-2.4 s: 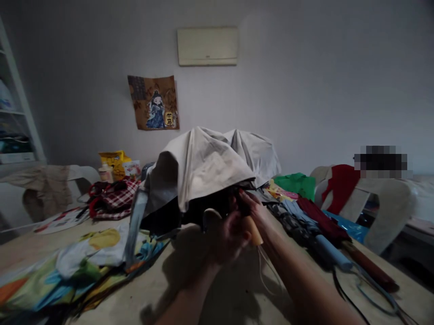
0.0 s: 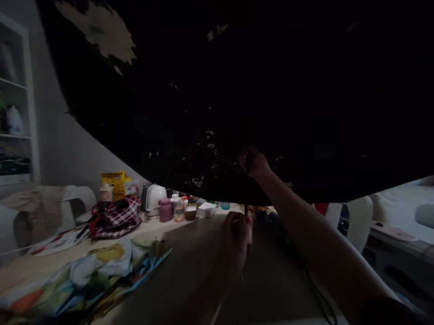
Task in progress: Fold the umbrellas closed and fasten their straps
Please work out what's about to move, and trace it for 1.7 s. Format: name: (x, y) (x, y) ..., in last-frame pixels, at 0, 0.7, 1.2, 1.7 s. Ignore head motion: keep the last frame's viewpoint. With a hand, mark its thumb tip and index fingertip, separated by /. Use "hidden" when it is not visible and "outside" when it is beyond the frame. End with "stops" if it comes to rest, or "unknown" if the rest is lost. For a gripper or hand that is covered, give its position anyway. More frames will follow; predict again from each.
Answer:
light grey umbrella with black lining and wooden handle: (237, 104) (257, 150) (242, 179) (231, 193)
left hand: (252, 216)/(250, 225) (251, 211)/(246, 213) (244, 216)/(238, 215) (225, 199)/(231, 209)
right hand: (249, 147)/(247, 149) (245, 173)/(243, 181) (239, 195)/(237, 202) (233, 207)/(231, 214)

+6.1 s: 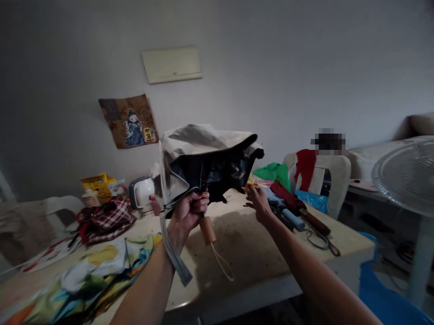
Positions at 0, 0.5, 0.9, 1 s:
light grey umbrella with black lining and wooden handle: (205, 168) (209, 182) (210, 183) (204, 185)

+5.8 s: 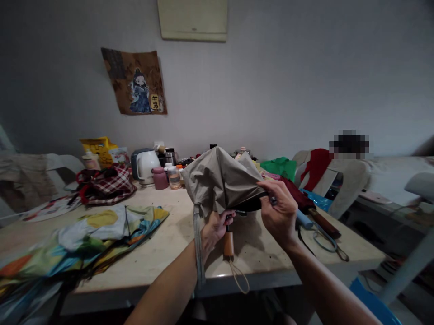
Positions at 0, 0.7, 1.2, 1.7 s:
right hand: (264, 193)/(256, 185) (298, 218)/(303, 208) (296, 164)/(298, 149) (263, 196)/(265, 192)

